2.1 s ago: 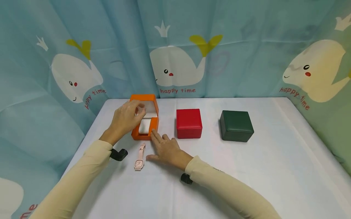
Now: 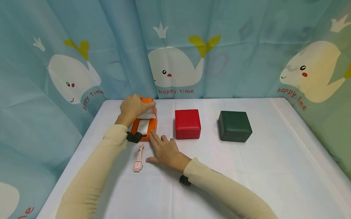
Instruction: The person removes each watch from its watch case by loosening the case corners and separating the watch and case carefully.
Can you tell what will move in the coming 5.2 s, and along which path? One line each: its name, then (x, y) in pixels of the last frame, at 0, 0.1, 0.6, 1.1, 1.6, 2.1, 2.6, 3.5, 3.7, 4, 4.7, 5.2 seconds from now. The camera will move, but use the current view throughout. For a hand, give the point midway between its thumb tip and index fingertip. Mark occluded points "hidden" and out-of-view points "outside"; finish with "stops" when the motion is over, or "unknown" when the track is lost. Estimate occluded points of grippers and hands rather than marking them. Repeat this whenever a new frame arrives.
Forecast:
left hand: (147, 102) (147, 103) (147, 106) (147, 109) (147, 112) (146, 119) (148, 121) (149, 123) stops
right hand: (147, 148) (147, 148) (147, 148) (147, 147) (147, 148) (147, 149) (148, 149) (156, 158) (156, 160) stops

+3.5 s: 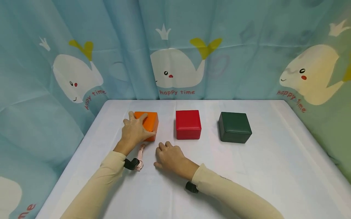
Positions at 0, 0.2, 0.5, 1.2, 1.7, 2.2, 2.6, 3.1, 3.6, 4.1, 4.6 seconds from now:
left hand: (150, 123) (150, 124) (150, 123) (151, 123) (150, 125) (166, 121) (178, 124) (181, 128) (181, 131) stops
right hand: (157, 158) (157, 160) (157, 159) (157, 159) (160, 159) (179, 132) (185, 122) stops

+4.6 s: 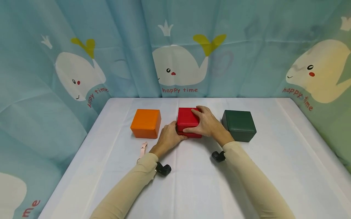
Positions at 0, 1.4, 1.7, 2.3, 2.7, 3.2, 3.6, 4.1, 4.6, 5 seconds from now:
red watch box: (189, 122) (190, 122) (190, 121) (190, 118) (190, 116) stops
right hand: (188, 119) (187, 114) (188, 113) (188, 102) (190, 98) (192, 96) (195, 98) (191, 124) stops

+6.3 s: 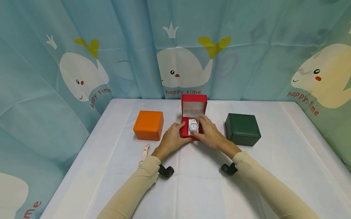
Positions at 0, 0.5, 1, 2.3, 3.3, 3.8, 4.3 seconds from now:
white wristwatch: (194, 127) (193, 126) (193, 128) (199, 143) (198, 153) (197, 155) (197, 157)
white watch cushion: (191, 127) (191, 127) (192, 126) (195, 144) (195, 157) (194, 158) (193, 160)
left hand: (188, 131) (188, 131) (188, 131) (193, 137) (192, 153) stops
right hand: (193, 126) (191, 126) (191, 127) (195, 142) (192, 158) (192, 159) (190, 162)

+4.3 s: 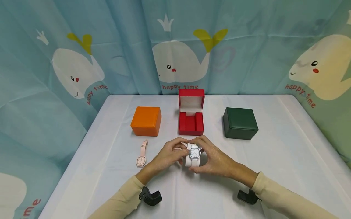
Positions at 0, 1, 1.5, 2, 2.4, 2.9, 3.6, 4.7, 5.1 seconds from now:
white wristwatch: (195, 153) (192, 150) (192, 153) (193, 155) (193, 156) (192, 161) (185, 161) (196, 156) (195, 157)
white watch cushion: (191, 155) (189, 155) (189, 156) (189, 158) (188, 157) (188, 159) (183, 166) (188, 156) (186, 156)
left hand: (189, 148) (186, 147) (189, 150) (187, 153) (187, 153) (187, 154) (185, 157) (187, 151) (186, 151)

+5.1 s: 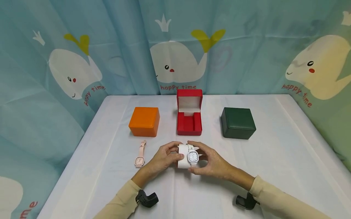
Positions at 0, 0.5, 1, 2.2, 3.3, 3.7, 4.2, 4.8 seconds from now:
white wristwatch: (193, 157) (191, 158) (192, 174) (192, 166) stops
white watch cushion: (185, 156) (184, 156) (180, 151) (182, 153) (179, 144) (182, 141) (186, 140) (187, 133)
left hand: (184, 151) (183, 150) (177, 146) (180, 149) (176, 140) (179, 137) (182, 135) (183, 129)
right hand: (188, 156) (189, 149) (191, 159) (191, 155) (193, 149) (197, 139) (196, 135) (198, 131)

